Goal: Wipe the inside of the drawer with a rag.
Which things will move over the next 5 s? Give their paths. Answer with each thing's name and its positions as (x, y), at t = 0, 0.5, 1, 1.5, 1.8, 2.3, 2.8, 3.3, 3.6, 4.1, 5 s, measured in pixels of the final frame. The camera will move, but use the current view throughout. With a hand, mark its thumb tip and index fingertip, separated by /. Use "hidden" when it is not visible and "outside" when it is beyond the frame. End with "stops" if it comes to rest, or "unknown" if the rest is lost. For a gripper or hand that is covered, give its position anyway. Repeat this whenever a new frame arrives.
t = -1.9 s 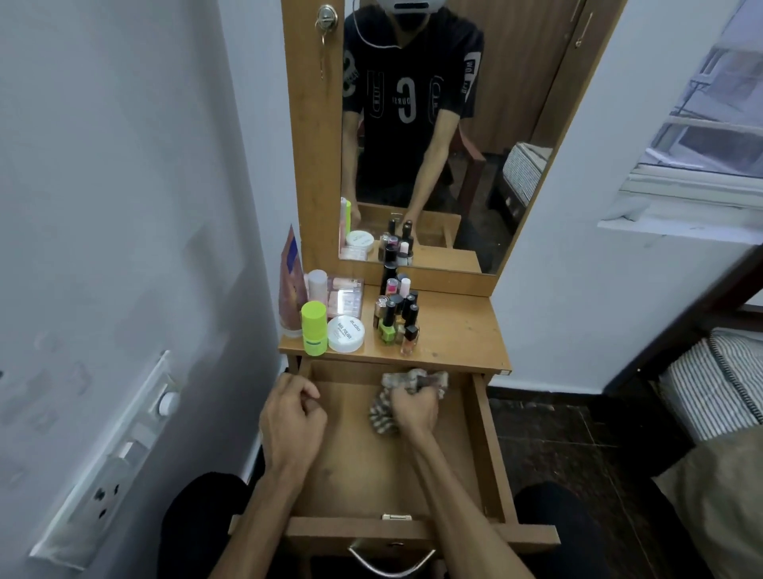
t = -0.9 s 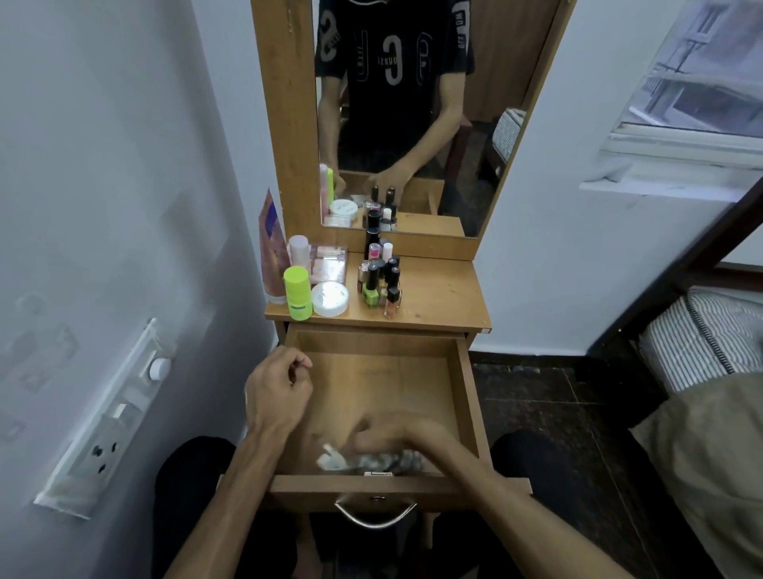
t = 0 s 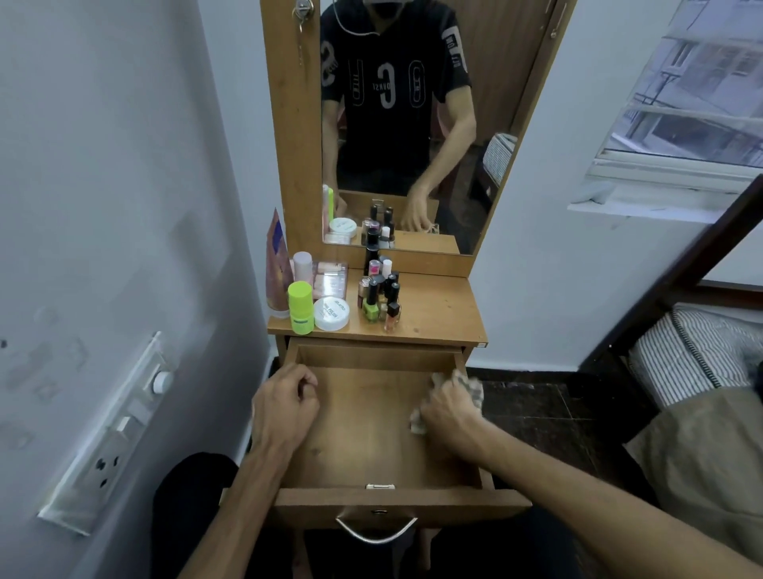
striped cloth rag: (451, 400) (436, 396) (325, 437) (426, 446) (383, 393) (320, 376) (270, 444) (272, 455) (277, 459) (306, 450) (308, 452)
lime green bottle: (300, 307) (300, 307) (300, 307) (300, 307) (300, 307) (300, 307) (300, 307) (300, 307) (300, 307) (399, 440) (360, 307)
left hand: (303, 392)/(313, 388) (297, 387)/(307, 383) (292, 384)/(303, 381) (298, 385)/(308, 385) (296, 384)/(307, 384) (258, 380)/(275, 374) (226, 390)/(240, 386) (281, 374)/(289, 377) (298, 386)/(291, 375) (296, 415)/(304, 396) (293, 413)/(296, 394)
right hand: (435, 424)/(441, 411) (412, 419)/(427, 401) (302, 415)/(301, 400) (423, 449)/(425, 423) (376, 390)/(385, 394) (328, 364)/(325, 357) (256, 417)/(282, 400) (273, 434)/(281, 442) (279, 442)/(279, 439) (405, 438)/(395, 411) (348, 320)/(364, 291)

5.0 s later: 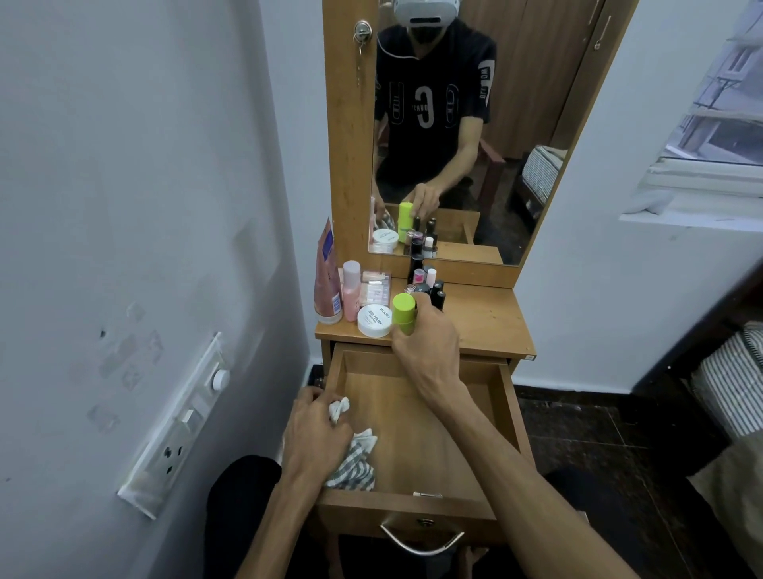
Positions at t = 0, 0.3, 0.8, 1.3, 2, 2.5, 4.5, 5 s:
striped cloth rag: (353, 456) (352, 454) (306, 453) (336, 500) (556, 412) (541, 432) (412, 566) outside
left hand: (339, 416)/(341, 397) (339, 414)/(342, 396) (299, 422)/(314, 404) (332, 417)/(352, 407) (528, 400)/(536, 391) (531, 418)/(541, 407) (440, 478)/(443, 499) (443, 481)/(442, 504)
right hand: (394, 326)/(410, 298) (397, 328)/(415, 287) (309, 456)/(300, 421) (336, 514)/(339, 478) (557, 402)/(551, 372) (532, 414)/(521, 403) outside outside/(517, 575)

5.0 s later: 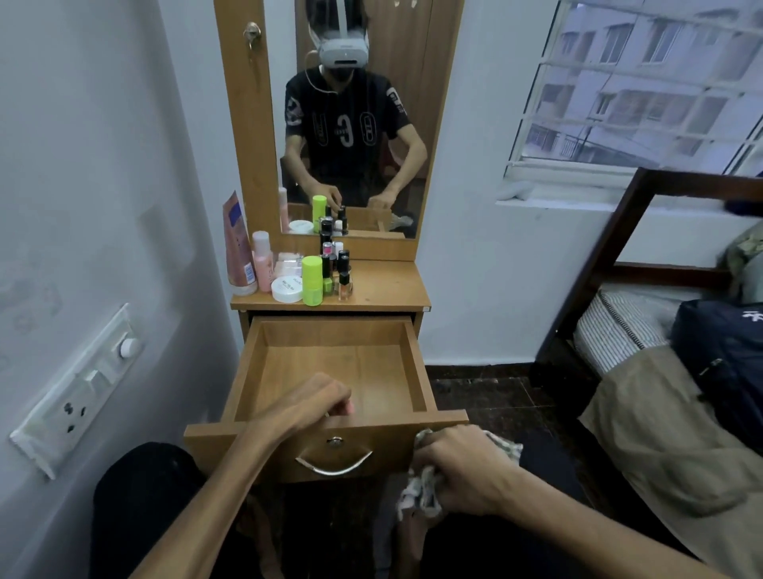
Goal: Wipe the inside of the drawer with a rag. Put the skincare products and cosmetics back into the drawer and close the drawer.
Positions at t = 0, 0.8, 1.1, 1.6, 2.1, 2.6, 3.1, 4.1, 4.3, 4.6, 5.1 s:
striped cloth rag: (435, 478) (396, 238) (395, 258) stops
lime green bottle: (312, 279) (312, 279) (312, 279) (312, 279) (311, 278) (389, 333) (395, 332) (387, 324) stops
round white jar: (287, 288) (287, 288) (287, 288) (287, 288) (287, 288) (287, 288) (287, 288) (287, 288) (287, 288) (285, 284) (330, 337)
left hand: (348, 396)/(349, 418) (352, 383)/(353, 412) (353, 379)/(356, 405) (351, 381)/(355, 407) (347, 378)/(350, 399) (352, 386)/(356, 397) (356, 383)/(360, 395) (355, 380)/(359, 393) (356, 383)/(358, 395) (349, 378)/(353, 392) (339, 374)/(345, 387)
right hand: (436, 478)/(418, 469) (402, 237)/(412, 236) (381, 278)/(382, 266) (366, 264)/(362, 256) (301, 268)/(311, 255) (382, 326)/(386, 316) (390, 330)/(398, 316) (346, 277)/(345, 273) (320, 285)/(321, 276) (276, 284)/(299, 278) (317, 345)/(327, 326)

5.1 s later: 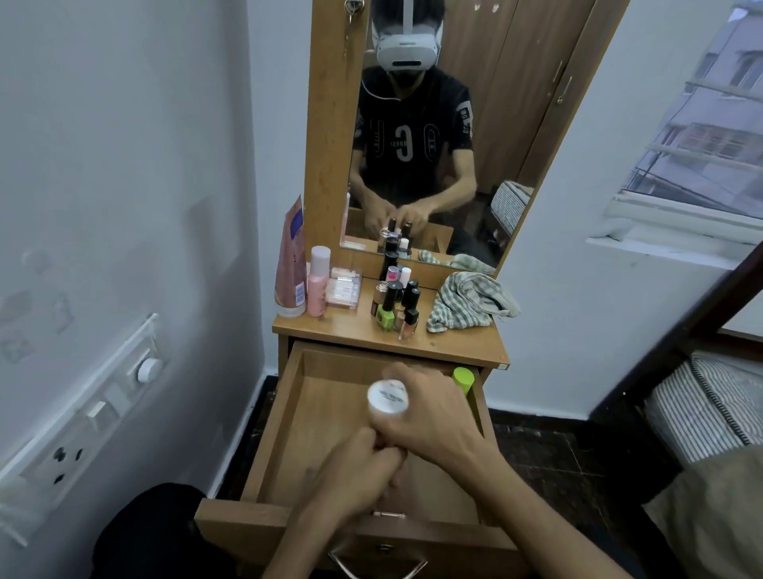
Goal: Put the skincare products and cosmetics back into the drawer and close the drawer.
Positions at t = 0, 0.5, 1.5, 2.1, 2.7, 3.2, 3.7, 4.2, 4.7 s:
round white jar: (387, 399) (438, 426) (447, 428) stops
small pink bottle with lilac cap: (318, 281) (318, 281) (318, 281) (333, 297) (471, 443) (413, 383) (402, 389) (391, 395) (391, 395)
left hand: (396, 454)/(398, 467) (405, 458)/(406, 476) (401, 455)/(402, 472) (400, 451)/(400, 471) (408, 460)/(409, 465) (411, 456)/(404, 433) (413, 449)/(410, 441) (404, 450)/(405, 454) (388, 437)/(397, 444)
right hand: (371, 408)/(383, 380) (438, 440)/(435, 412) (345, 291)/(343, 271) (333, 293)/(342, 277) (453, 446)/(467, 441) (410, 388)/(403, 376) (390, 404)/(385, 397) (376, 364)/(367, 350) (271, 275)/(298, 238)

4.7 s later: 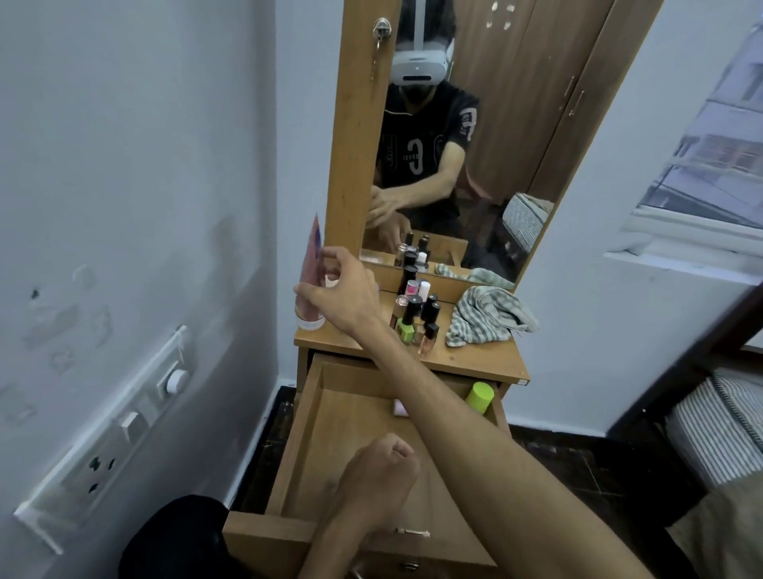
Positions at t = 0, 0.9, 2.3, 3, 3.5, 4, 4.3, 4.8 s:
pink Vaseline lotion tube: (311, 275) (473, 468) (466, 459) stops
peach nail polish with black cap: (428, 338) (428, 338) (428, 338) (364, 390) (340, 381) (326, 379) stops
left hand: (411, 453)/(420, 460) (424, 458)/(427, 448) (425, 449)/(430, 446) (346, 399)/(345, 382) (334, 387)/(330, 376) (320, 396)/(313, 383) (323, 387)/(312, 382) (326, 383)/(323, 376)
right hand: (298, 288)/(324, 252) (443, 468)/(451, 439) (445, 334)/(449, 321) (363, 382)/(368, 381) (342, 389)/(330, 378) (335, 396)/(335, 368) (409, 332)/(411, 325) (435, 311)/(442, 310)

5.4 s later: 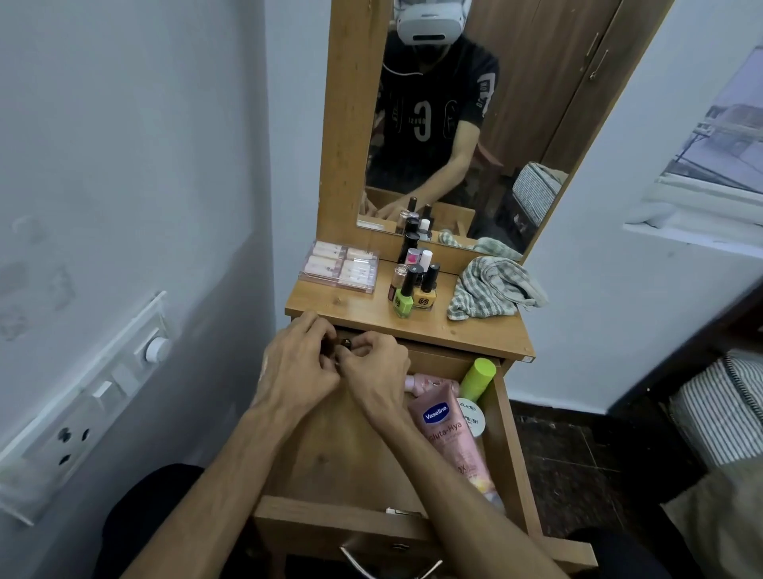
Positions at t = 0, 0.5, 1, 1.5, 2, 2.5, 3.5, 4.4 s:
yellow nail polish with black cap: (426, 291) (426, 291) (426, 291) (440, 298) (365, 359) (355, 358) stops
green nail polish with black cap: (404, 296) (404, 296) (404, 296) (404, 296) (404, 296) (404, 296) (411, 299) (377, 366)
left hand: (324, 360)/(331, 342) (328, 363)/(319, 346) (330, 357)/(322, 353) (330, 351)/(322, 351) (330, 352)/(324, 352) (325, 353)/(322, 352) (353, 362)/(322, 361) (347, 363)/(322, 358)
right hand: (338, 345)/(344, 346) (327, 355)/(343, 342) (441, 271)/(446, 247) (446, 277)/(446, 267) (369, 350)/(365, 341) (359, 355)/(354, 332) (406, 270)/(415, 278) (375, 360)/(380, 344)

